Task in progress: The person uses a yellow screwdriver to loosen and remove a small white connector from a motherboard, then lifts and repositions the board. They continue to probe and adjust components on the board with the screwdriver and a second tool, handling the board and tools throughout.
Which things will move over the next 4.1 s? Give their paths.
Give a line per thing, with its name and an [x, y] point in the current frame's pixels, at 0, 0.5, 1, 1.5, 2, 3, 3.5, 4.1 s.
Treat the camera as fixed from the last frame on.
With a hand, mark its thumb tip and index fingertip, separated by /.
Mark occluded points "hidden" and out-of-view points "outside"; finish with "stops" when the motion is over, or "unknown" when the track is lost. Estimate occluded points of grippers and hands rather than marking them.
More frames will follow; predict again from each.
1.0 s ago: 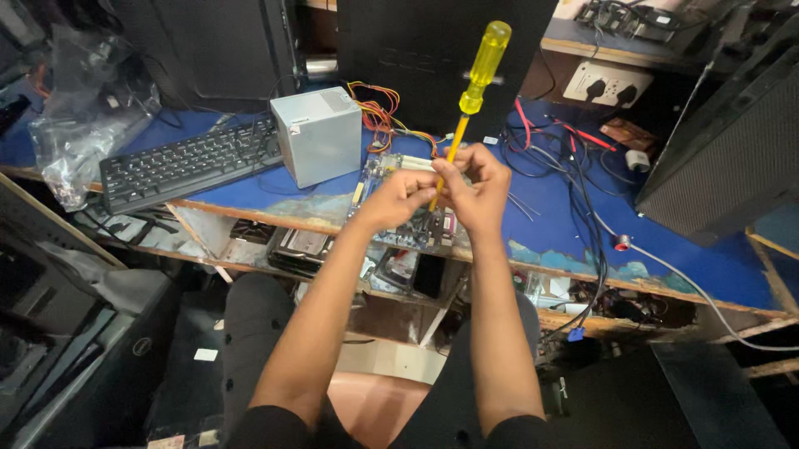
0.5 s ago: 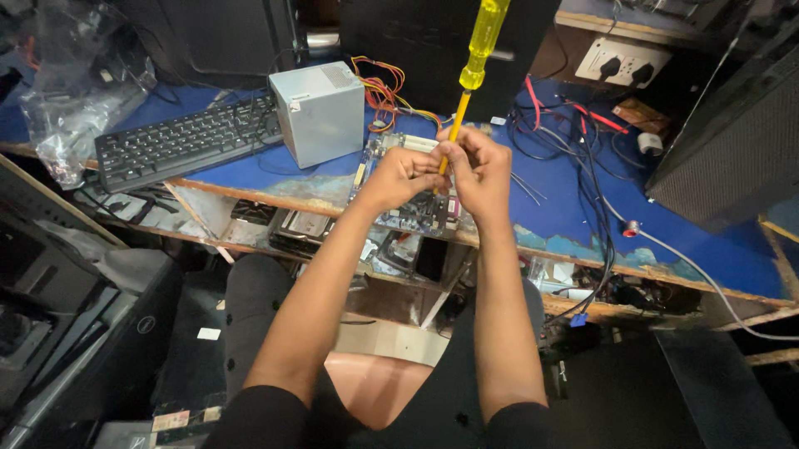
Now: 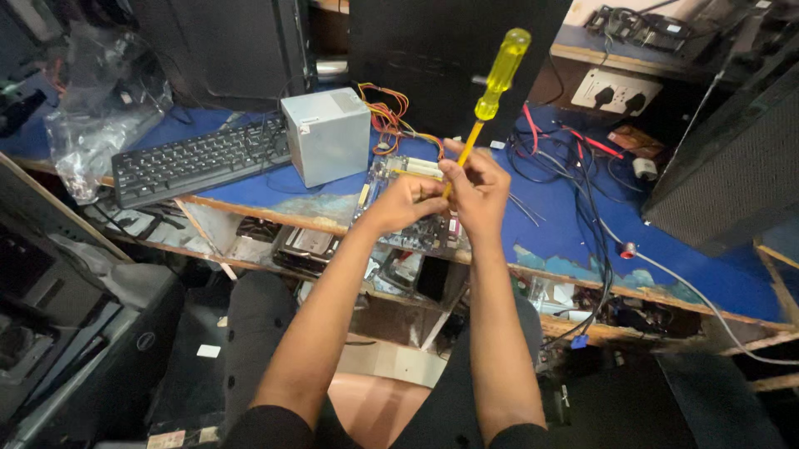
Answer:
yellow screwdriver: [486, 110] [465, 106] [475, 105] [480, 105] [468, 102] [460, 91] [455, 92] [461, 101]
right hand: [443, 163]/[449, 146] [444, 165]/[443, 149] [448, 163]/[451, 151] [447, 165]/[453, 150] [443, 165]/[444, 153] [450, 164]/[442, 153] [446, 167]/[439, 151] [432, 177]/[433, 154]

